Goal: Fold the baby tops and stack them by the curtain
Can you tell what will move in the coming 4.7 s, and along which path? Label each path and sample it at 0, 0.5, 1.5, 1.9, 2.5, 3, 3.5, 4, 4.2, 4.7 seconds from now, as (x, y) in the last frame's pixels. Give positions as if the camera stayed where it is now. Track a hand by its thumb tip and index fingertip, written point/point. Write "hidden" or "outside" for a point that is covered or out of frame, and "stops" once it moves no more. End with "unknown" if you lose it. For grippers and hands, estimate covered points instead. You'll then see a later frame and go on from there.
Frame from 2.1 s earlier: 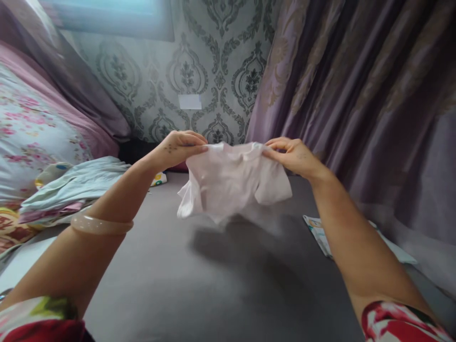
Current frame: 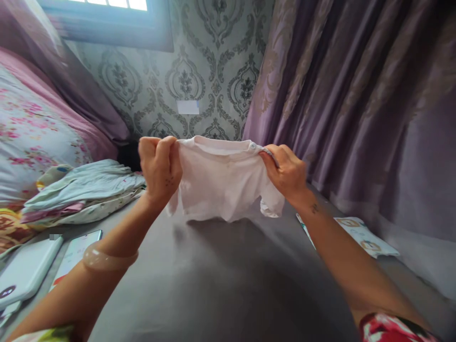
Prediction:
white long-sleeved baby top: (222, 181) (224, 268) (213, 259) (211, 239) (211, 241) (211, 239) (217, 236) (212, 234) stops
left hand: (178, 149)/(179, 144) (166, 182)/(165, 176) (197, 202)/(194, 206) (198, 192)/(195, 196) (205, 193)/(202, 195) (203, 193)/(199, 192) (228, 202)/(230, 198) (239, 207)/(243, 204) (239, 207)/(243, 203) (244, 210)/(242, 202)
right hand: (263, 154)/(261, 151) (268, 178)/(265, 185) (234, 207)/(238, 207) (232, 197)/(235, 197) (228, 196)/(229, 196) (228, 194)/(228, 193) (268, 227)/(274, 235) (263, 238)/(264, 231) (274, 224)/(270, 219) (300, 234)/(288, 231)

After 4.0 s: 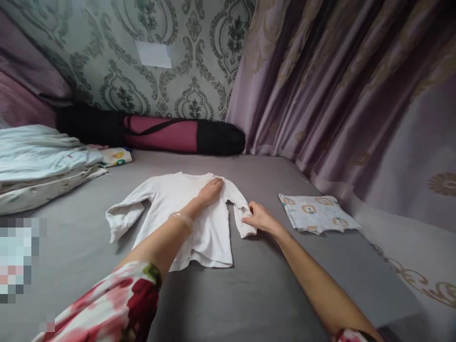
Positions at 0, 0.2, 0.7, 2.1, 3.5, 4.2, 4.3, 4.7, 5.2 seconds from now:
left hand: (221, 187)/(226, 184) (222, 187)/(226, 183) (227, 190)/(225, 182) (231, 194)/(226, 181) (230, 195)/(225, 182) (186, 186)/(184, 176) (168, 188)/(166, 178) (135, 206)/(125, 209) (118, 206)/(133, 201)
right hand: (244, 219)/(246, 212) (257, 205)/(254, 200) (281, 214)/(270, 211) (277, 198)/(274, 198) (253, 199)/(257, 192) (220, 188)/(225, 179) (211, 186)/(217, 177) (209, 184)/(215, 177) (204, 185)/(210, 176)

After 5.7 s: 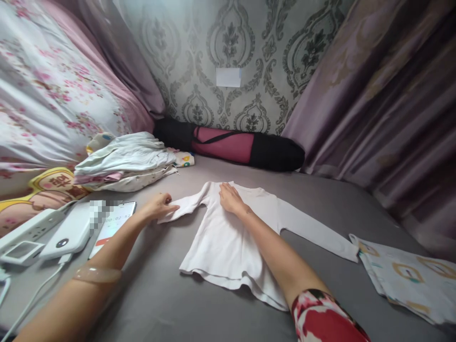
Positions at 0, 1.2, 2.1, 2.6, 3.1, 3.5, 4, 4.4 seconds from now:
left hand: (178, 205)/(171, 203) (160, 185)/(159, 181) (176, 190)/(175, 183) (178, 190)/(174, 185) (198, 248)/(183, 257) (199, 254)/(184, 259) (190, 250)/(186, 240) (193, 250)/(193, 238)
right hand: (222, 192)/(220, 186) (207, 191)/(215, 183) (212, 190)/(218, 183) (239, 191)/(236, 185) (281, 270)/(288, 285) (281, 282)/(284, 292) (288, 286)/(282, 276) (287, 273)/(283, 274)

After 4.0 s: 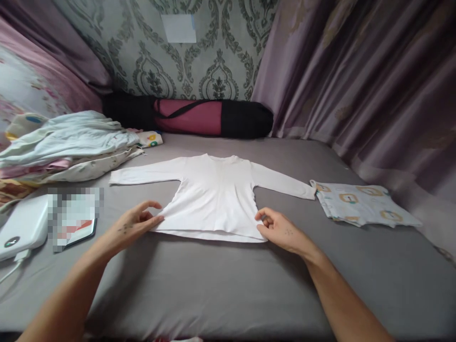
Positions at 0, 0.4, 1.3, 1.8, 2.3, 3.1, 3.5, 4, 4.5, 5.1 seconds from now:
left hand: (165, 217)/(163, 211) (170, 218)/(169, 209) (259, 235)/(259, 239) (261, 239)/(259, 246) (262, 240)/(261, 245) (265, 253)/(262, 254) (272, 269)/(268, 269) (227, 220)/(233, 220) (171, 179)/(174, 178) (167, 171)/(172, 170)
right hand: (259, 227)/(255, 221) (257, 217)/(256, 220) (255, 185)/(252, 186) (260, 184)/(254, 186) (260, 184)/(253, 185) (222, 186)/(225, 174) (220, 225)/(214, 206) (225, 271)/(205, 268) (198, 190)/(202, 178) (182, 224)/(176, 206)

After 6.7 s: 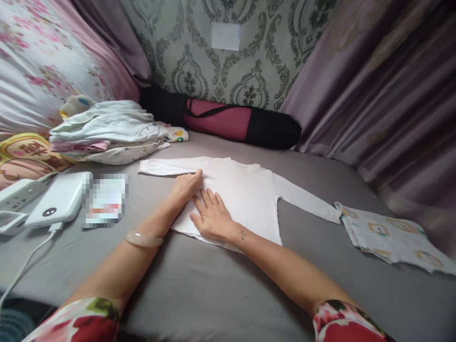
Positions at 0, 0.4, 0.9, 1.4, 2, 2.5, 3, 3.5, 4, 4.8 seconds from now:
left hand: (200, 178)/(199, 179) (201, 180)/(196, 178) (222, 208)/(221, 191) (209, 215)/(215, 200) (219, 236)/(230, 214) (208, 227)/(225, 220) (214, 232)/(229, 216) (206, 236)/(221, 223) (210, 237)/(213, 225) (208, 236)/(217, 217)
right hand: (191, 216)/(194, 196) (183, 281)/(169, 263) (251, 212)/(252, 195) (257, 255)/(243, 233) (250, 271)/(230, 245) (250, 257)/(234, 239) (241, 268)/(227, 241) (240, 269)/(227, 244) stops

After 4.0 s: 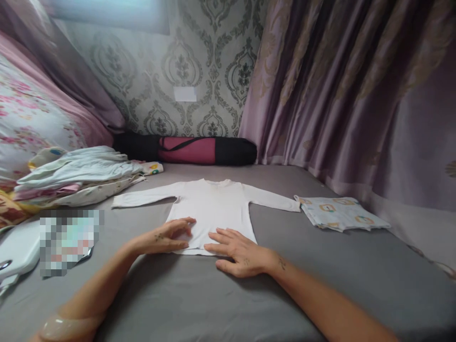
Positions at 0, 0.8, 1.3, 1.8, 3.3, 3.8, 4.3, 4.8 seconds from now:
white long-sleeved baby top: (212, 211) (212, 211) (212, 211) (212, 211) (212, 211) (209, 211) (210, 214) (210, 221)
left hand: (188, 245)/(191, 238) (186, 246)/(194, 229) (181, 242)/(191, 230) (174, 241)/(188, 232) (171, 242)/(185, 233) (220, 236)/(223, 221) (180, 245)/(187, 222) (228, 195)/(231, 195)

